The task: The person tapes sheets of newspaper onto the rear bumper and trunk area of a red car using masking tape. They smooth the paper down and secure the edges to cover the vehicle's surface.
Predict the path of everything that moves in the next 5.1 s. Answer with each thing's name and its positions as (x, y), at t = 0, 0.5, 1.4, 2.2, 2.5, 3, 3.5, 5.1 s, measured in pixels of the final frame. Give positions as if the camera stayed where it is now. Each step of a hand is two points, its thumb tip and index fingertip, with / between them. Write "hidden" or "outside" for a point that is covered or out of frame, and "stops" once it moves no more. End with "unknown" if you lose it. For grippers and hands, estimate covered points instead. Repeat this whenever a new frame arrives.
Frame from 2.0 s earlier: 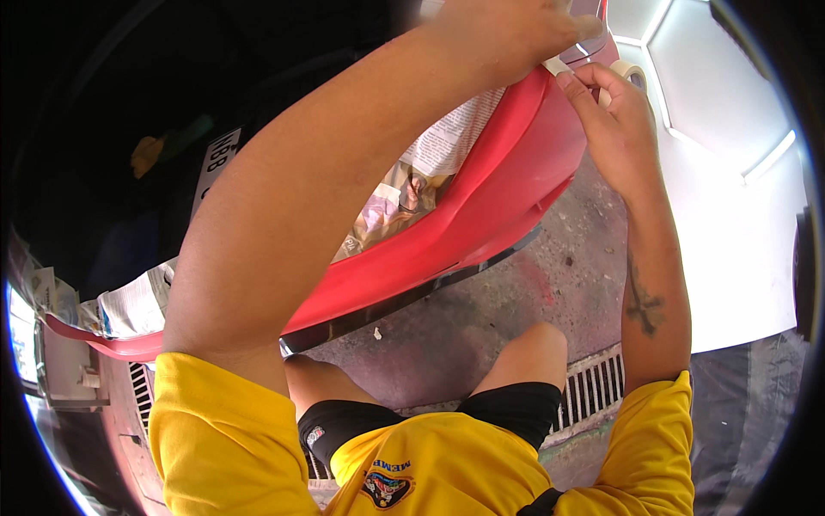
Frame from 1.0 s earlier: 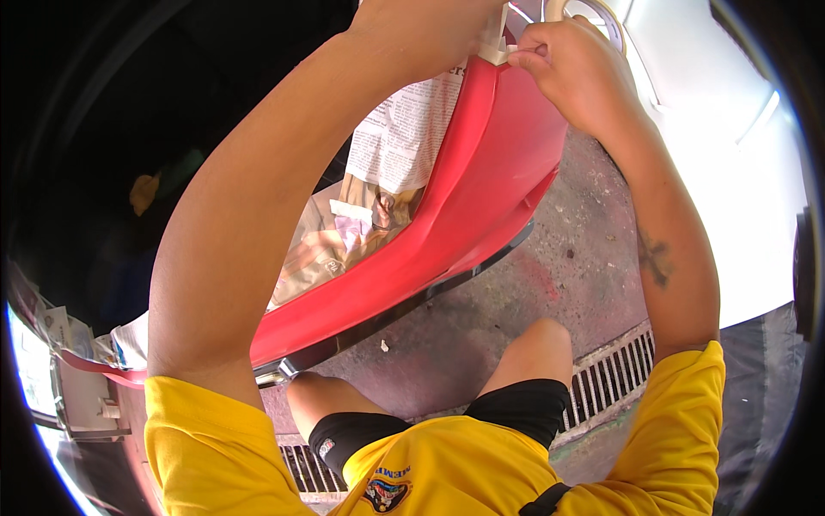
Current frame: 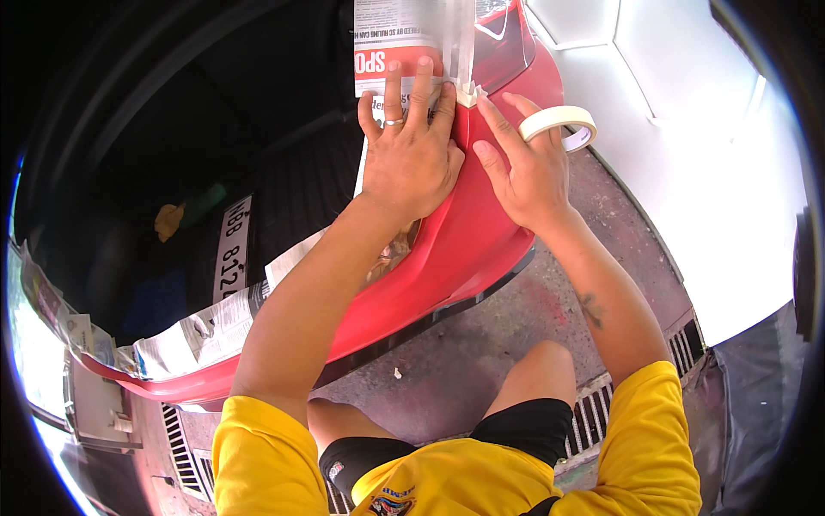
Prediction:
roll of masking tape: (558, 130) (572, 127) (612, 207) (549, 324) (541, 323) (527, 320) (508, 344) hidden
left hand: (449, 141)/(452, 92) (447, 153)/(466, 103) (434, 94)/(440, 85) (464, 100)/(468, 97) (459, 102)/(450, 96) (403, 94)/(375, 70) outside unknown
right hand: (477, 145)/(481, 101) (487, 135)/(496, 87) (559, 184)/(587, 155) (511, 324)/(527, 299) (502, 325)/(518, 301) (498, 324)/(511, 302) (496, 345)/(506, 322) unknown

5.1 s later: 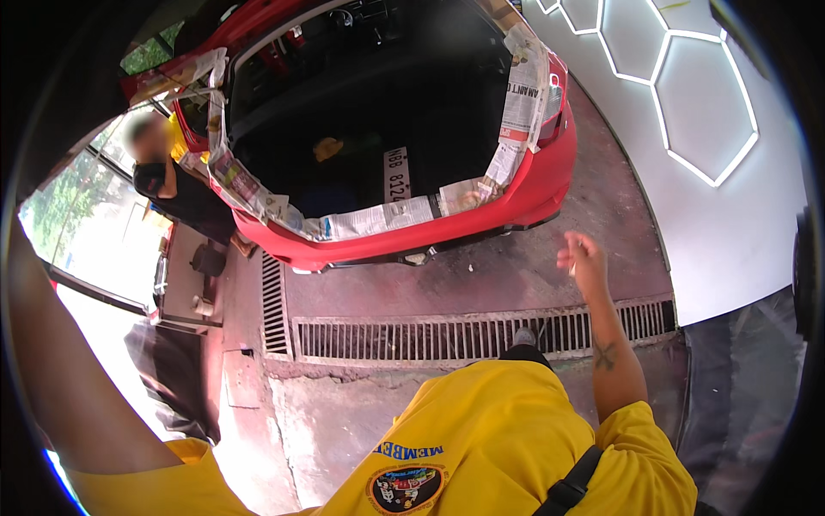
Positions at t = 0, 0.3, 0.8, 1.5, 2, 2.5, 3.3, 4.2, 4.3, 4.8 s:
roll of masking tape: (572, 264) (686, 195) (611, 280) (546, 262) (533, 349) (525, 399) (521, 358) (527, 330) (528, 289) (505, 114)
red car tailgate: (174, 52) (241, 78) (341, 131) (374, 123) (404, 130) (385, 126) (370, 117) (382, 125) (387, 132) (402, 130)
right hand: (573, 238)/(566, 237) (761, 194)/(700, 137) (615, 237)/(604, 244) (542, 239)/(543, 242) (536, 334)/(536, 332) (534, 382)/(532, 382) (543, 339)/(537, 341) (540, 312)/(537, 310) (538, 268)/(535, 267) (475, 100)/(490, 88)

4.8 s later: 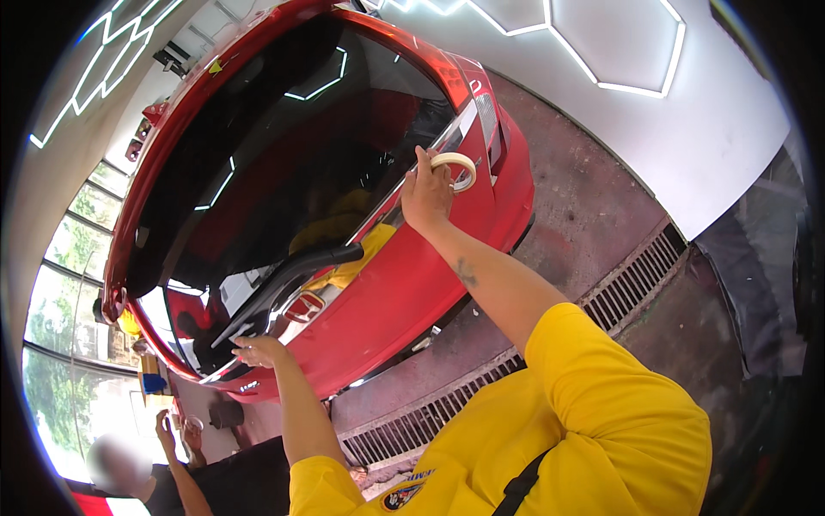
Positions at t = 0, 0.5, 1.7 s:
roll of masking tape: (451, 172) (452, 181) (601, 325)
red car tailgate: (342, 232) (357, 244) (316, 261)
left hand: (237, 337)/(234, 350) (244, 339)/(240, 355) outside
right hand: (409, 173)/(418, 147) (406, 179)/(418, 155) (577, 348)/(577, 318)

